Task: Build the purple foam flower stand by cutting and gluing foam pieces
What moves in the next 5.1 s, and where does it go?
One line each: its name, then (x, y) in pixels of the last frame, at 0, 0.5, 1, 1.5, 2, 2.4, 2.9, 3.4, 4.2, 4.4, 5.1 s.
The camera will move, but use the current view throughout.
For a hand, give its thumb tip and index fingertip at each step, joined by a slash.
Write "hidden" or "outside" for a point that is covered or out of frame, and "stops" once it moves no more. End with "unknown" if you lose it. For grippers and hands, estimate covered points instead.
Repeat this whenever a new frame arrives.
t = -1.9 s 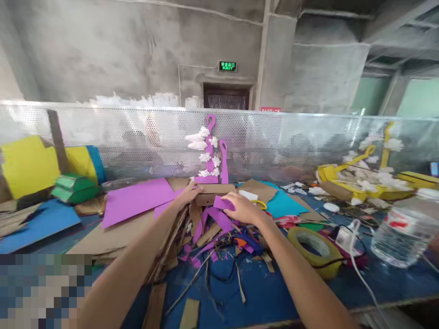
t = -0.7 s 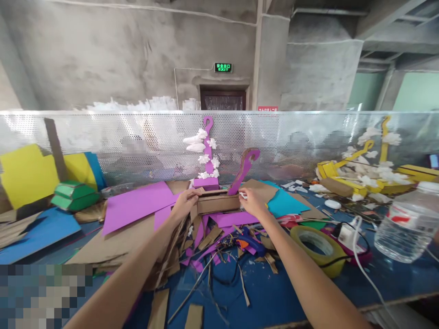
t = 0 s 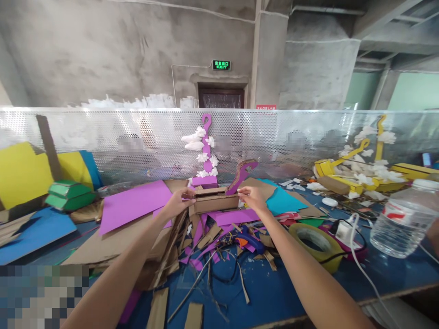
cardboard base with purple foam hook: (216, 200) (216, 201) (221, 201) (221, 200) (210, 195) (206, 194) (209, 191) (212, 195) stops
scissors with red and yellow handles: (255, 204) (255, 204) (255, 204) (255, 204) (255, 204) (255, 204) (255, 204) (255, 204) (245, 210) (245, 211) (244, 216)
left hand: (197, 201)/(195, 196) (198, 200)/(193, 195) (206, 205)/(208, 200) (210, 207)/(215, 194) (221, 209)/(221, 202) (216, 210)/(218, 206) (214, 211)/(213, 216) (210, 211)/(210, 215) (210, 215)/(210, 217) (210, 214)/(211, 216) (202, 218)/(204, 218)
right hand: (239, 194)/(238, 193) (238, 194)/(240, 194) (237, 194)/(240, 191) (237, 197)/(237, 193) (223, 206)/(226, 202) (220, 197)/(223, 193) (216, 174)/(217, 176) (239, 193)/(235, 189) (248, 216)/(243, 209) (249, 212)/(243, 210) (243, 214)/(244, 209)

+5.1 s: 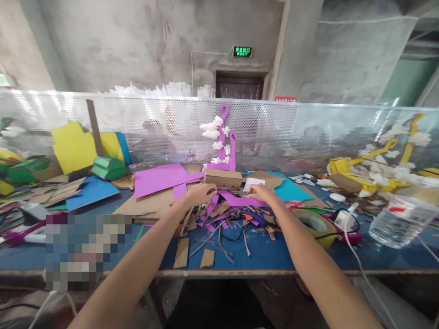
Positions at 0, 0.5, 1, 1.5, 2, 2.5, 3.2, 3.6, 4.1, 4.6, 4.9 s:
scissors with red and yellow handles: (251, 190) (250, 178) (252, 166) (243, 169) (231, 172) (229, 176) (230, 179) (230, 180) stops
left hand: (215, 193)/(216, 194) (216, 190)/(217, 192) (217, 189)/(217, 191) (217, 180)/(217, 184) (212, 169)/(213, 174) stops
right hand: (250, 196)/(251, 193) (249, 181)/(251, 179) (252, 169)/(253, 166) (245, 171)/(244, 172) (229, 187)/(225, 177) (226, 190)/(221, 183) (226, 189)/(223, 186) (225, 189)/(221, 187) (226, 190)/(224, 191) (225, 189)/(222, 189) (223, 188)/(223, 190)

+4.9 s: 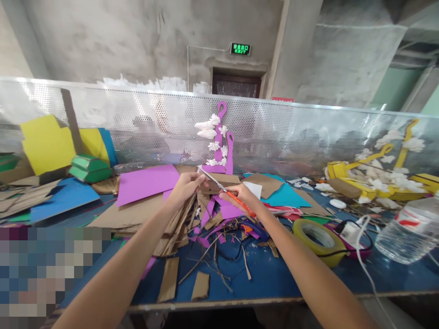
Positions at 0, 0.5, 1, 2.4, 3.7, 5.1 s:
scissors with red and yellow handles: (230, 195) (255, 187) (259, 206) (259, 211) stops
left hand: (207, 176)/(208, 182) (206, 185)/(210, 182) (209, 191)/(212, 193) (205, 181)/(203, 178) (202, 182)/(202, 184) (209, 200)/(208, 198)
right hand: (220, 198)/(220, 199) (252, 185)/(256, 187) (257, 200)/(259, 195) (241, 183)/(239, 181) (242, 180)/(243, 182) (239, 184)/(242, 186)

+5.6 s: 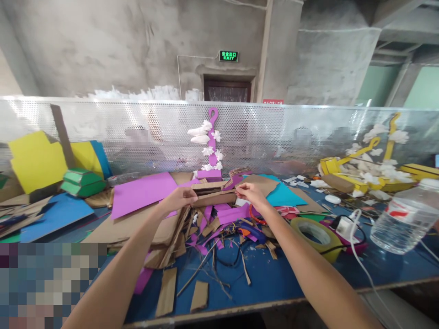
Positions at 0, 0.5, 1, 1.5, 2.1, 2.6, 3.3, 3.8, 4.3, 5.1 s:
left hand: (200, 200)/(196, 201) (194, 194)/(189, 195) (193, 195)/(188, 196) (191, 195)/(187, 193) (194, 193)/(187, 193) (191, 191)/(188, 193) (192, 195)/(190, 193) (191, 188)/(188, 187) (192, 186)/(188, 186) (192, 186)/(194, 185)
right hand: (234, 189)/(237, 190) (233, 191)/(233, 191) (233, 190)/(233, 190) (233, 190)/(233, 190) (232, 190)/(233, 189) (232, 190)/(233, 190) (231, 190)/(232, 190) (233, 184)/(232, 183) (232, 185)/(229, 180) (230, 191)/(228, 180)

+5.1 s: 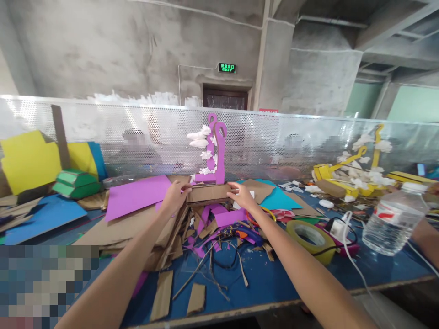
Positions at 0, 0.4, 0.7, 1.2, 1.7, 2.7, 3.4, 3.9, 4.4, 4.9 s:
blue hot glue gun: (248, 234) (248, 234) (248, 234) (248, 234) (248, 234) (248, 234) (248, 234) (248, 234) (250, 235) (248, 204)
left hand: (190, 189)/(192, 188) (195, 183)/(195, 181) (198, 189)/(196, 186) (193, 189)/(193, 184) (200, 187)/(198, 186) (191, 181)/(190, 183) (182, 198)/(182, 192) (193, 194)/(196, 192) (190, 196)/(193, 195) (189, 197)/(192, 194)
right hand: (228, 194)/(226, 183) (227, 193)/(226, 182) (228, 194)/(226, 185) (232, 185)/(228, 187) (223, 198)/(222, 197) (224, 205)/(225, 205) (243, 236)/(241, 223) (242, 222)/(242, 212) (252, 243)/(239, 225) (243, 209)/(234, 200)

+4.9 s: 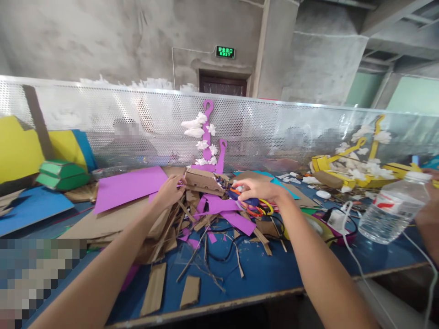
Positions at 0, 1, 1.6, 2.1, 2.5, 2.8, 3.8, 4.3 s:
cardboard base with purple foam hook: (204, 183) (206, 183) (205, 184) (206, 185) (206, 186) (205, 187) (205, 192) (206, 194)
blue hot glue gun: (244, 195) (236, 163) (233, 172) (232, 171) (230, 170) (224, 174) (225, 178) (224, 180)
left hand: (183, 188)/(186, 185) (188, 182)/(185, 180) (186, 180)/(182, 176) (187, 186)/(186, 179) (190, 186)/(184, 180) (192, 188)/(189, 178) (193, 189)/(198, 182) (195, 195)/(199, 181)
right hand: (240, 200)/(230, 190) (235, 171)/(246, 164) (233, 179)/(240, 171) (232, 180)/(240, 173) (233, 179)/(239, 173) (226, 186)/(233, 178) (220, 187)/(223, 191) (219, 189)/(218, 188)

